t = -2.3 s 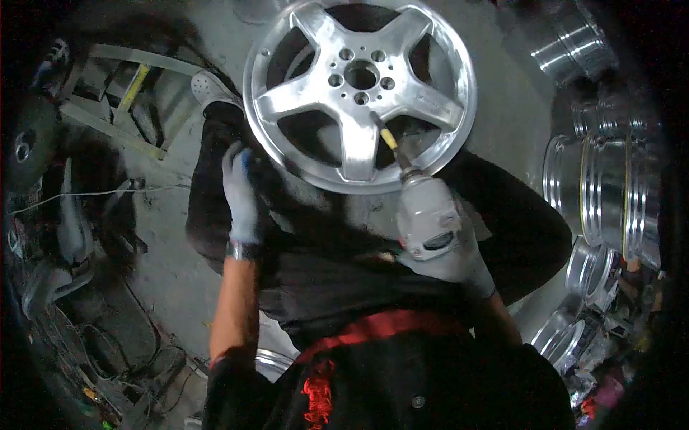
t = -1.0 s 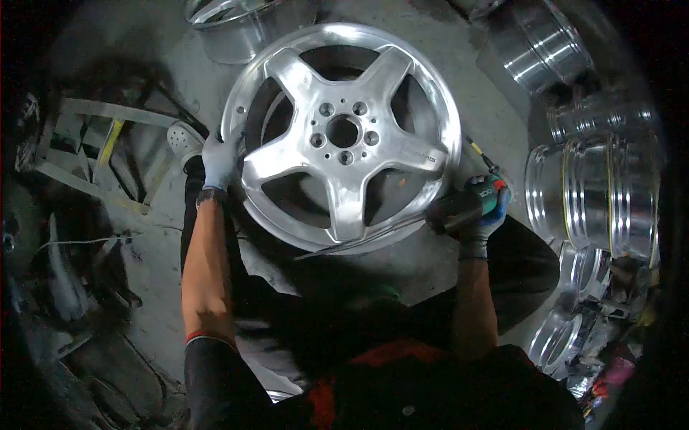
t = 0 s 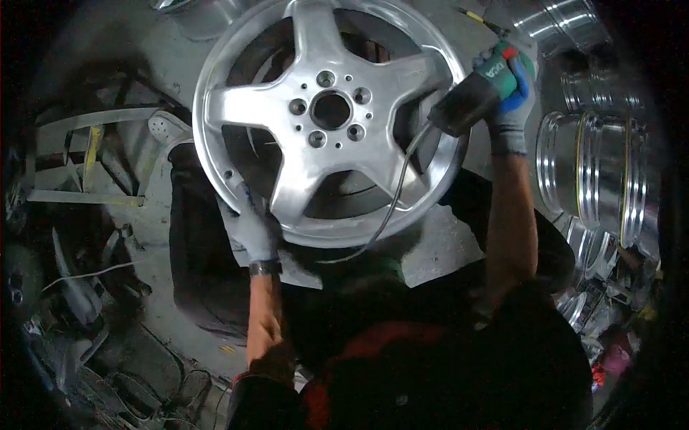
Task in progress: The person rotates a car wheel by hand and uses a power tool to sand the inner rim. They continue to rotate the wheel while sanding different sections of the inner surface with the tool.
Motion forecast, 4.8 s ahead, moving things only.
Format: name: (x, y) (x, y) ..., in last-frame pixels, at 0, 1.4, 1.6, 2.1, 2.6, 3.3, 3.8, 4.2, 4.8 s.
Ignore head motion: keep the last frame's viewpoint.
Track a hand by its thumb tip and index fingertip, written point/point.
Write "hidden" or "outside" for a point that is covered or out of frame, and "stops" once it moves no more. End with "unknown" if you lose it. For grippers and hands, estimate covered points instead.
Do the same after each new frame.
green and gray grinder with sanding bit: (484, 88) (382, 278) (332, 329) (328, 331) (329, 335) (326, 323) (332, 312) (335, 317) (336, 311)
left hand: (245, 181)/(241, 180) (257, 283)/(269, 270) (263, 327)/(295, 297) (275, 326)/(298, 294) (296, 322)/(308, 299) (306, 307)/(303, 288) (294, 296)/(309, 277) (300, 298)/(315, 283) (329, 304)/(311, 274)
right hand: (517, 57)/(506, 45) (394, 286)/(417, 251) (347, 336)/(343, 288) (359, 358)/(344, 305) (349, 358)/(338, 310) (349, 344)/(339, 299) (350, 338)/(342, 283) (359, 337)/(345, 288) (359, 329)/(348, 284)

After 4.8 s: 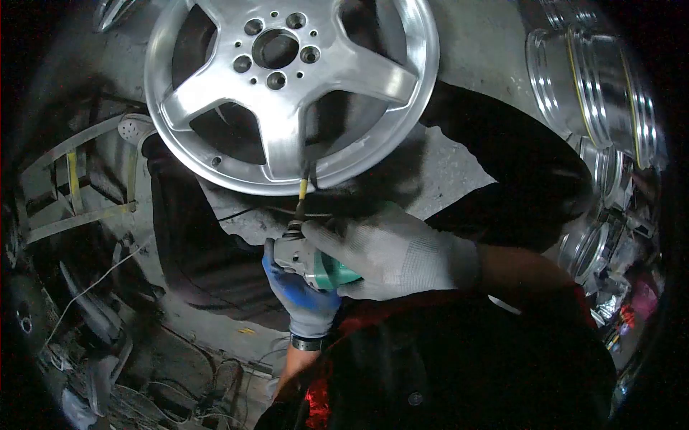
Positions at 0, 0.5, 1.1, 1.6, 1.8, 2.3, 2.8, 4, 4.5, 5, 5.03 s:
green and gray grinder with sanding bit: (313, 261) (323, 257) (323, 258) (319, 254) (317, 252) (307, 269) (295, 276) (305, 286) (311, 287) (304, 291) (306, 290)
left hand: (304, 254)/(285, 225) (307, 253)/(302, 227) (274, 244)/(299, 225) (272, 244)/(295, 222) (273, 239)/(292, 218) (272, 256)/(288, 237) (265, 263)/(280, 246) (275, 269)/(290, 257) (272, 268)/(293, 252) (267, 279)/(288, 256) (270, 275)/(291, 254)
right hand: (343, 280)/(316, 225) (351, 283)/(328, 218) (348, 285)/(319, 222) (348, 278)/(321, 217) (344, 279)/(316, 212) (337, 283)/(314, 231) (325, 286)/(299, 247) (332, 311)/(302, 258) (339, 311)/(307, 260) stops

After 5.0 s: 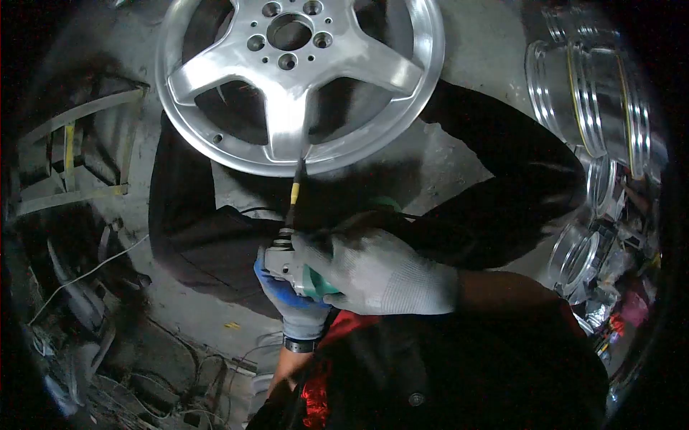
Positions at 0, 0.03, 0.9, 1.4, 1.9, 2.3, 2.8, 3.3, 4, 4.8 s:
green and gray grinder with sanding bit: (301, 272) (303, 271) (322, 263) (324, 263) (320, 260) (321, 259) (310, 260) (314, 258) (333, 246) (336, 243)
left hand: (262, 259)/(286, 235) (265, 256)/(289, 233) (287, 258)/(302, 230) (286, 251)/(302, 230) (284, 250)/(303, 229) (280, 250)/(300, 229) (270, 248)/(291, 227) (295, 244)/(295, 221) (290, 236)/(308, 218) (290, 230)/(311, 209)
right hand: (332, 290)/(306, 234) (335, 291)/(309, 233) (352, 286)/(325, 224) (352, 282)/(330, 223) (348, 278)/(329, 222) (347, 282)/(324, 220) (339, 285)/(313, 221) (347, 281)/(318, 220) (359, 274)/(334, 208) (365, 274)/(338, 206)

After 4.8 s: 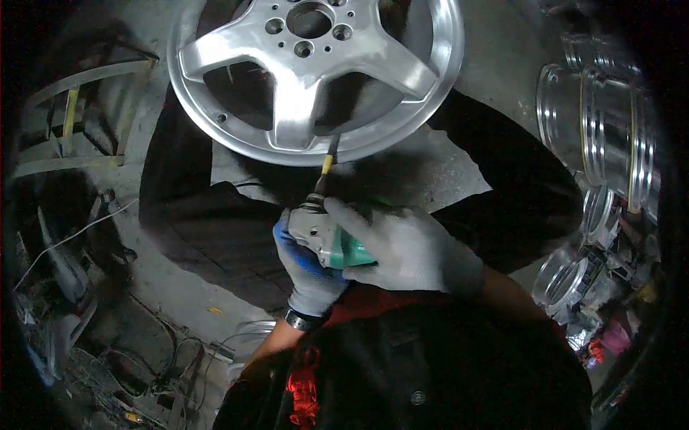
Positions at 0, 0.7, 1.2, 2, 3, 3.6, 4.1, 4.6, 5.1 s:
green and gray grinder with sanding bit: (332, 238) (340, 231) (345, 221) (345, 209) (336, 202) (329, 200) (312, 216) stops
left hand: (287, 219)/(310, 201) (299, 214)/(318, 196) (300, 208)/(316, 189) (287, 196)/(318, 178) (313, 194)/(321, 183) (274, 184)/(311, 180) (271, 206)/(296, 199) (296, 206)/(302, 200) (282, 202)/(296, 191)
right hand: (358, 272)/(338, 200) (363, 260)/(346, 188) (371, 254)/(353, 179) (382, 241)/(345, 165) (362, 227)/(332, 146) (355, 225)/(328, 149) (344, 217)/(309, 165) (345, 217)/(318, 168) (334, 241)/(311, 161)

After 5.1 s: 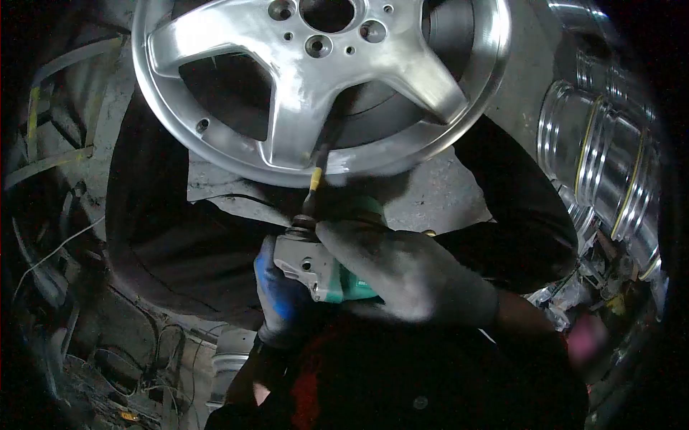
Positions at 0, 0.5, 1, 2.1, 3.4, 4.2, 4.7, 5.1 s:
green and gray grinder with sanding bit: (326, 268) (343, 260) (338, 261) (316, 275) (322, 285) (315, 295) (294, 300) (312, 298)
left hand: (284, 242)/(299, 228) (320, 244)/(315, 227) (311, 248)/(308, 230) (264, 254)/(284, 236) (269, 258)/(295, 247) (269, 283)/(291, 259) (249, 281)/(271, 255) (259, 267)/(288, 256)
right hand: (349, 302)/(330, 220) (367, 294)/(347, 211) (364, 299)/(341, 214) (344, 308)/(325, 240) (342, 318)/(331, 252) (339, 327)/(326, 266) (324, 329)/(305, 277) (337, 329)/(324, 275)

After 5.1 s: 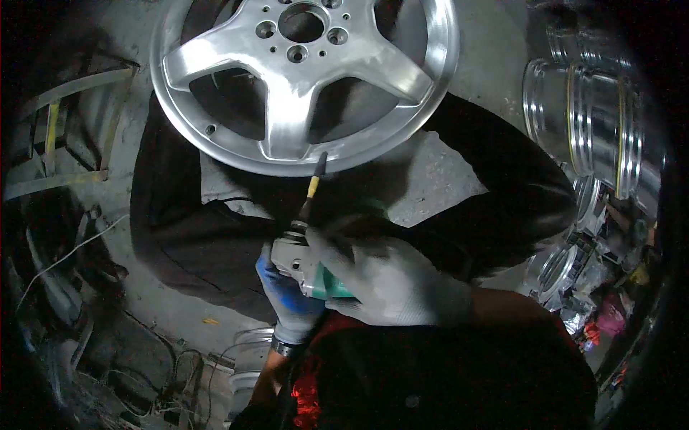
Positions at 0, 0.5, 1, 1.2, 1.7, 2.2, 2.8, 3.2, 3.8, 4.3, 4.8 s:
green and gray grinder with sanding bit: (311, 269) (291, 277) (277, 274) (284, 275) (278, 274) (309, 267) (305, 245) (305, 250) (308, 243) (314, 238) (324, 229)
left hand: (262, 247)/(288, 233) (242, 266)/(261, 240) (235, 268)/(249, 244) (234, 269)/(249, 242) (240, 271)/(247, 243) (265, 265)/(276, 236) (255, 231)/(283, 208) (257, 235)/(283, 212) (258, 229)/(287, 203) (272, 221)/(293, 199) (266, 220)/(284, 198)
right hand: (338, 297)/(316, 232) (322, 297)/(298, 239) (304, 297)/(279, 236) (315, 296)/(289, 234) (311, 297)/(281, 234) (337, 296)/(314, 228) (336, 266)/(325, 202) (346, 276)/(326, 210) (343, 271)/(326, 204) (348, 270)/(329, 197) (363, 264)/(349, 180)

